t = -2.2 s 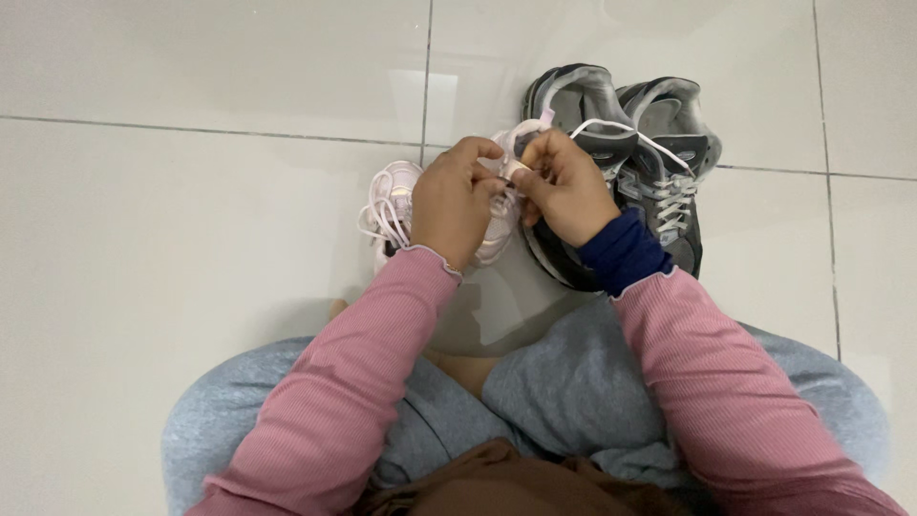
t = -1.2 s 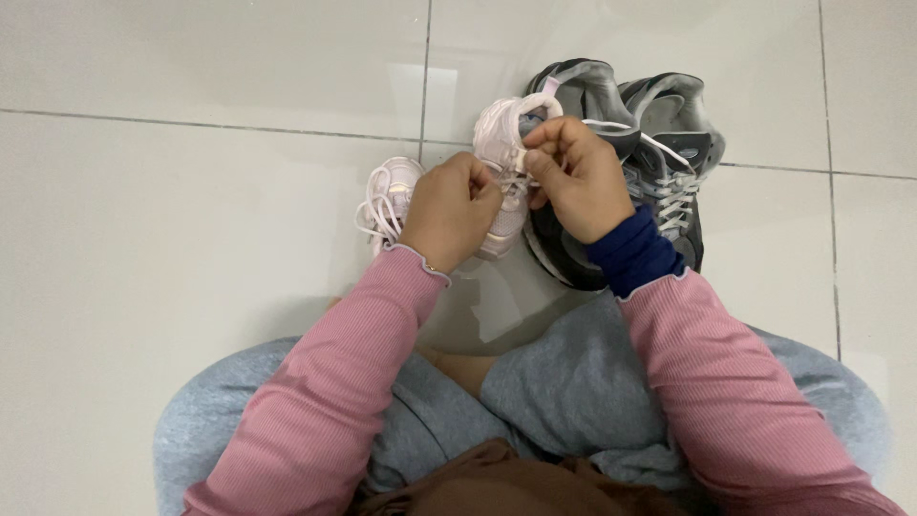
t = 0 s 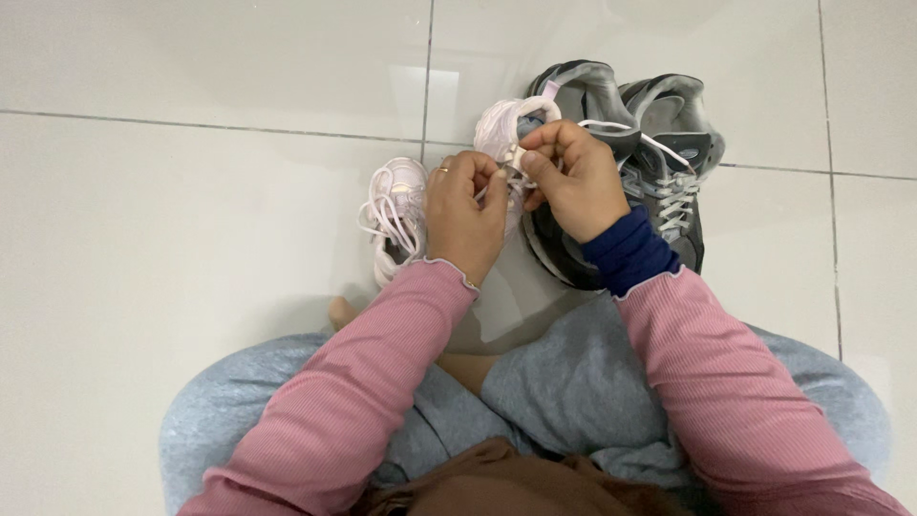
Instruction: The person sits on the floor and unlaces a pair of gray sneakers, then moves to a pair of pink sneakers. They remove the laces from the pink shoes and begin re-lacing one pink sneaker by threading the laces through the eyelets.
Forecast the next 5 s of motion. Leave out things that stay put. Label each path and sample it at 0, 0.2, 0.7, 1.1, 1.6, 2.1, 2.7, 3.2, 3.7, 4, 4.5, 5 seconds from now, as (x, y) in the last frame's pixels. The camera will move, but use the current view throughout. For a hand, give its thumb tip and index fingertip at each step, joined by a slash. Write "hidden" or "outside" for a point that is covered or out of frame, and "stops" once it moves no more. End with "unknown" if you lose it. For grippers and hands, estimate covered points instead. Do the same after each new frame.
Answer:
small pink sneaker: (507, 169) (508, 168) (508, 184) (504, 182) (503, 178) (503, 174) (499, 191) (504, 202) (505, 202) (506, 202) (500, 199) (512, 227)
pale pink shoelace: (512, 175) (513, 173) (508, 183) (503, 185) (502, 178) (503, 177) (502, 191) (538, 143) (508, 155) (512, 166) (507, 161) (493, 209)
left hand: (504, 177)/(494, 177) (510, 180)/(500, 182) (497, 173)/(497, 184) (489, 182)/(477, 186) (497, 174)/(488, 184) (499, 181)/(493, 157) (505, 211)/(496, 168) (492, 217)/(499, 177) (502, 196)/(493, 175) (493, 177)/(490, 181) (523, 198)/(524, 181) (472, 181)/(487, 176)
right hand: (526, 158)/(525, 147) (524, 160)/(523, 149) (519, 166)/(518, 157) (517, 171)/(514, 160) (516, 168)/(513, 154) (516, 168)/(514, 152) (503, 189)/(501, 184) (632, 32)/(632, 39) outside (524, 169)/(509, 156) (509, 151)/(486, 151) (541, 209)/(513, 208)

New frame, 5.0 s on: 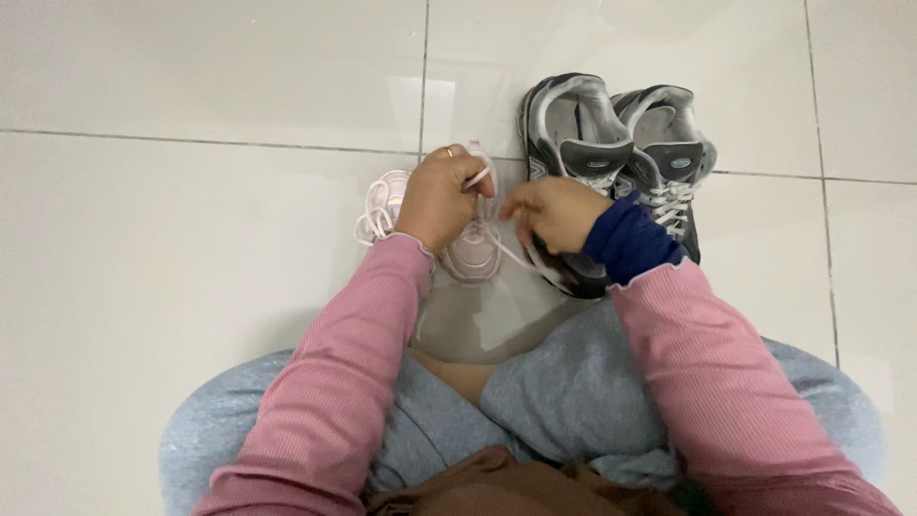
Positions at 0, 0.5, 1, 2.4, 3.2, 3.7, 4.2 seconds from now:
pale pink shoelace: (490, 222) (486, 195) (499, 218) (502, 209) (511, 198) (493, 215) (501, 223)
left hand: (469, 195)/(484, 190) (469, 195)/(460, 186) (422, 204)/(424, 172) (473, 197)/(481, 191) (501, 205)/(502, 197) (441, 191)/(455, 189) (438, 183)/(452, 184)
right hand: (537, 222)/(509, 221) (517, 192)/(524, 200) (615, 192)/(629, 180) (514, 211)/(510, 200) (516, 208)/(504, 202) (502, 250)/(491, 243) (544, 270)/(544, 269)

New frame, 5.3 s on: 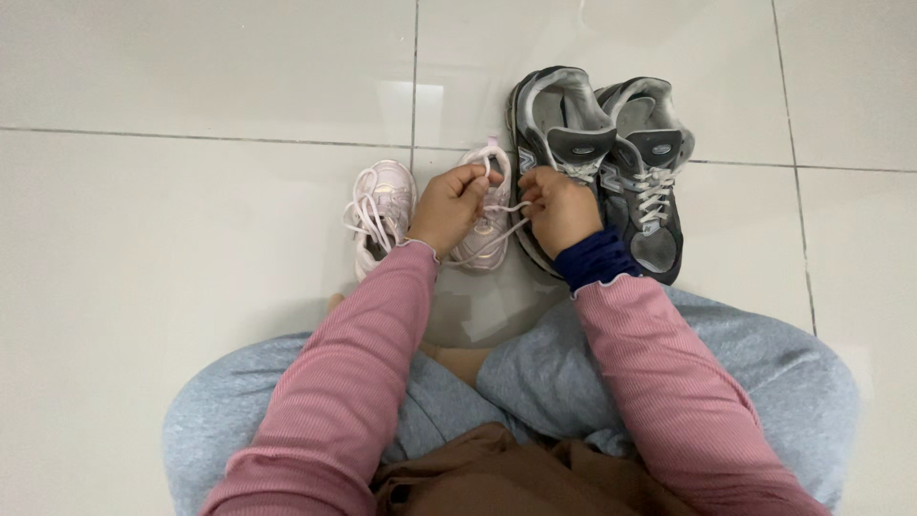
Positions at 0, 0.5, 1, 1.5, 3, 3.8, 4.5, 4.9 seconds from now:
left hand: (488, 180)/(501, 180) (502, 217)/(510, 193) (496, 193)/(505, 202) (490, 204)/(495, 180) (456, 219)/(456, 215) (473, 219)/(464, 215) (481, 227)/(469, 232) (477, 216)/(474, 220)
right hand: (530, 203)/(525, 183) (509, 192)/(498, 168) (504, 199)/(502, 181) (511, 190)/(508, 185) (532, 195)/(539, 192) (489, 222)/(499, 209) (537, 174)/(537, 162) (509, 199)/(507, 202)

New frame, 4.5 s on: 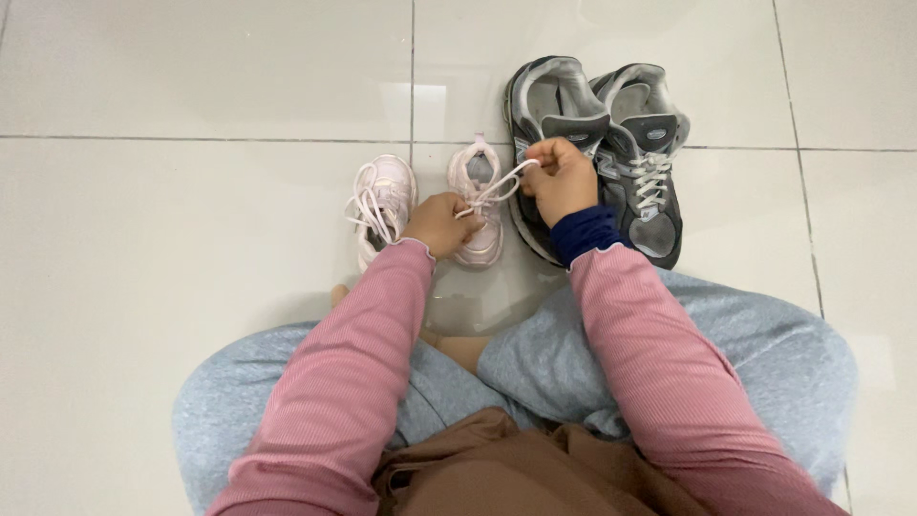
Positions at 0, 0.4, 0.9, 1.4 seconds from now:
right hand: (530, 169)/(529, 157) (503, 195)/(502, 198) (521, 177)/(515, 185) (489, 197)/(495, 172)

